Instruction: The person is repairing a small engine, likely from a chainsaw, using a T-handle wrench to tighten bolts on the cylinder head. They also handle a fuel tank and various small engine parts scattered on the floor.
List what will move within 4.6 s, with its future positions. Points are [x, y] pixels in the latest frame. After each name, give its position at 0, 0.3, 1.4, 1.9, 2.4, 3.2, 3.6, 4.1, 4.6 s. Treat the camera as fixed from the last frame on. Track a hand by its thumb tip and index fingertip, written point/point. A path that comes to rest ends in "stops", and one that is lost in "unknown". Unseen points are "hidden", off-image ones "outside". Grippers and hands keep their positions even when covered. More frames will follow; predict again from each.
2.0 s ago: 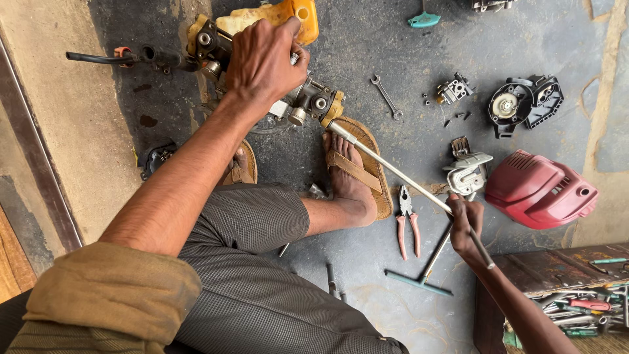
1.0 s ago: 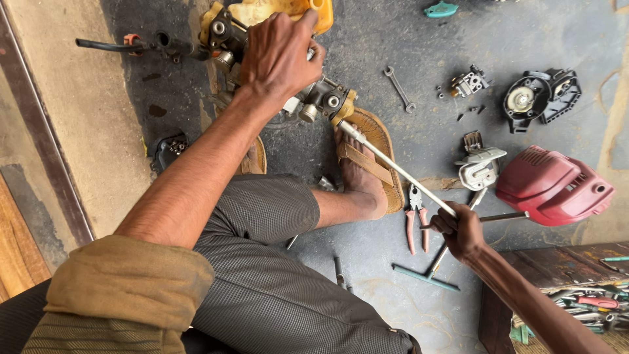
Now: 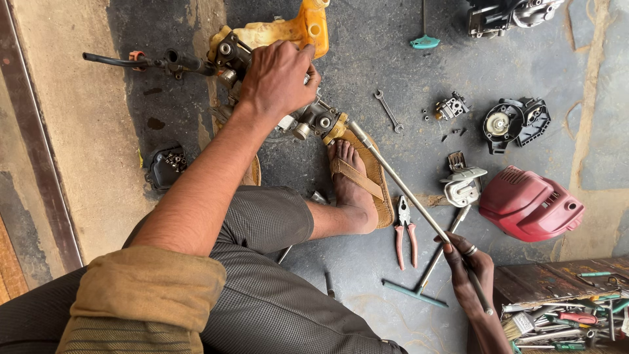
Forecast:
long steel T-handle socket wrench: [415, 201] [412, 195] [411, 186] [410, 188] [432, 222] [414, 197] stops
metal engine pump body with gear: [280, 94] [280, 93] [279, 97] [276, 98] [273, 97] [267, 107] stops
orange pipe manifold with black hose: [177, 64] [177, 64] [177, 64] [177, 64] [177, 64] [177, 64] [194, 65] [183, 74] [145, 43]
left hand: [312, 74]/[306, 48] [313, 71]/[300, 62] [307, 70]/[303, 45] [306, 75]/[305, 46] [304, 74]/[300, 43] [148, 37]/[132, 20] [186, 75]/[191, 39] [182, 78]/[189, 81] [135, 52]/[164, 34]
right hand: [445, 245]/[440, 239] [446, 239]/[442, 230] [451, 210]/[448, 235] [448, 212]/[445, 236] [452, 259]/[453, 258] [392, 232]/[400, 222] [386, 206]/[396, 194] [398, 206]/[410, 185] [377, 154]/[378, 96]

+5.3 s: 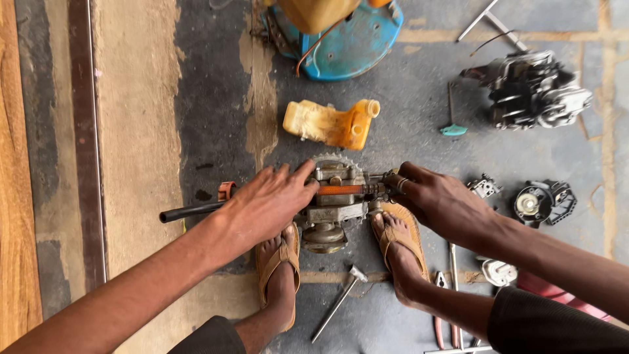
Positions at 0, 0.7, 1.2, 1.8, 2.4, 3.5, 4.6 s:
orange pipe manifold with black hose: [300, 194] [310, 195] [311, 197] [311, 199] [322, 202] [335, 207] [347, 203]
left hand: [279, 198]/[307, 178] [289, 187]/[290, 178] [295, 185]/[287, 178] [287, 181]/[280, 179] [218, 252]/[219, 241] [233, 242]/[230, 234] [231, 236]/[224, 233]
right hand: [394, 202]/[381, 181] [397, 201]/[384, 185] [397, 204]/[385, 189] [391, 205]/[389, 187] [400, 206]/[398, 190] [407, 211]/[403, 192] [420, 209]/[414, 188]

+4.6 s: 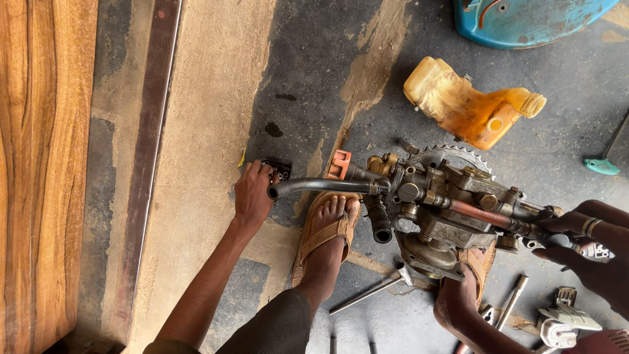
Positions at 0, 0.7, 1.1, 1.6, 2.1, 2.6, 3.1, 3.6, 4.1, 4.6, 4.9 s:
orange pipe manifold with black hose: [428, 198] [437, 201] [438, 196] [442, 198] [459, 197] [461, 196] [454, 195] [449, 195] [445, 193] [431, 198] [438, 197]
handful of small bolts and nuts: [274, 176] [240, 195] [241, 193] [242, 190] [249, 186] [270, 189] [273, 186] [230, 211] [276, 259] [270, 213] [274, 215]
left hand: [276, 176]/[268, 170] [237, 176]/[243, 187] [274, 178]/[270, 168] [246, 175]/[249, 176] [252, 181]/[260, 177] [280, 189]/[271, 183] [280, 187]/[271, 179] [238, 193]/[244, 202] [271, 260]/[297, 265] [284, 216]/[290, 215] [270, 188]/[269, 182]
right hand: [536, 251]/[538, 224] [546, 257]/[548, 229] [548, 256]/[551, 228] [550, 254]/[557, 228] [552, 252]/[560, 226] [558, 251]/[566, 226] [562, 252]/[570, 228] [555, 251]/[561, 227] [560, 252]/[559, 220] [541, 244]/[536, 210] [528, 247]/[521, 213]

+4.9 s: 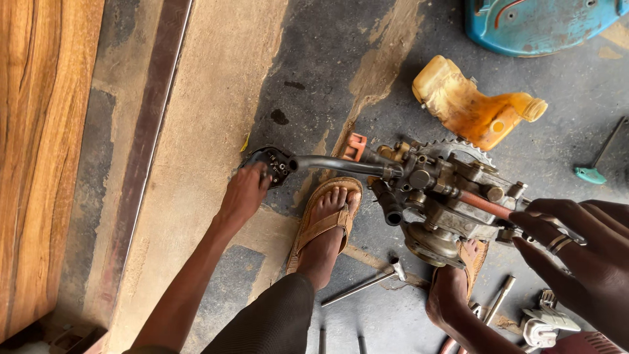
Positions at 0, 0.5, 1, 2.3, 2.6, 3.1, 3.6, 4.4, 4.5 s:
handful of small bolts and nuts: [272, 203] [279, 207] [286, 211] [383, 260] [381, 259] [385, 254] [241, 200] [244, 181] [245, 182]
left hand: [266, 178]/[265, 172] [271, 167]/[274, 159] [269, 198]/[292, 202] [372, 222]/[428, 231] [369, 215]/[426, 237] [378, 237]/[410, 251] [259, 198]/[259, 206] [256, 180]/[250, 181] [257, 182]/[256, 182]
right hand: [519, 244]/[515, 212] [516, 243]/[508, 213] [482, 265]/[487, 240] [406, 285]/[403, 256] [402, 270]/[398, 245] [401, 271]/[391, 255] [434, 262]/[426, 235] [453, 243]/[445, 219] [455, 241]/[446, 219]

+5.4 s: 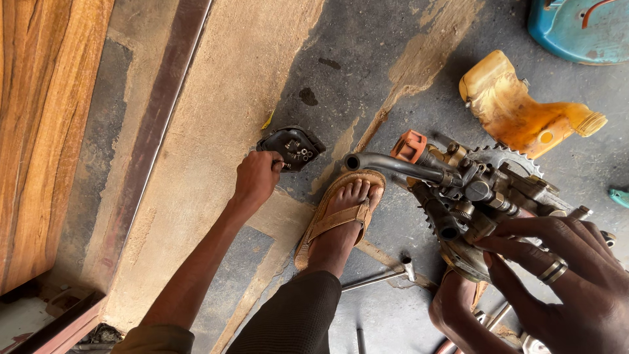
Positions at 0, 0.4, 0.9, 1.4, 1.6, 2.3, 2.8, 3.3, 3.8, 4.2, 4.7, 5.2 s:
handful of small bolts and nuts: [277, 164] [277, 161] [273, 154] [268, 155] [263, 153] [284, 155] [285, 156] [286, 159] [294, 168] [295, 170] [289, 183] [277, 173]
left hand: [278, 166]/[279, 162] [276, 161]/[278, 158] [276, 159]/[281, 152] [280, 154]/[281, 157] [275, 153]/[284, 150] [293, 163]/[290, 153] [295, 159]/[291, 151] [275, 155]/[293, 148] [282, 155]/[315, 148] [288, 161]/[317, 153] [286, 165]/[319, 171] [280, 153]/[293, 155]

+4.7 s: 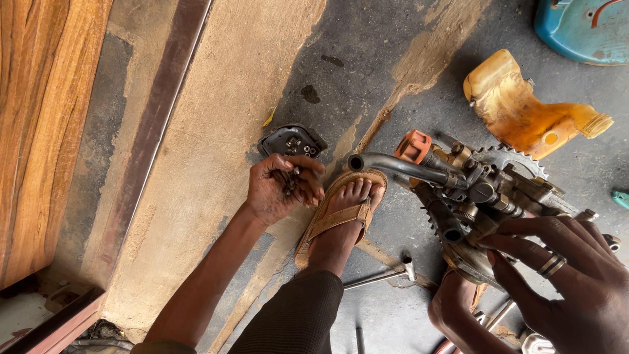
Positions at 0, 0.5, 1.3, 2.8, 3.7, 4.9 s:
handful of small bolts and nuts: [290, 181] [277, 170] [268, 167] [272, 169] [311, 191] hidden
left hand: [287, 162]/[320, 169] [280, 150]/[293, 152] [281, 145]/[282, 158] [269, 143]/[277, 162] [305, 160]/[342, 170] [293, 161]/[285, 149]
right hand: [494, 261]/[489, 242] [491, 260]/[489, 240] [494, 265]/[489, 241] [541, 243]/[541, 215] [562, 229]/[563, 208] [544, 228]/[544, 201]

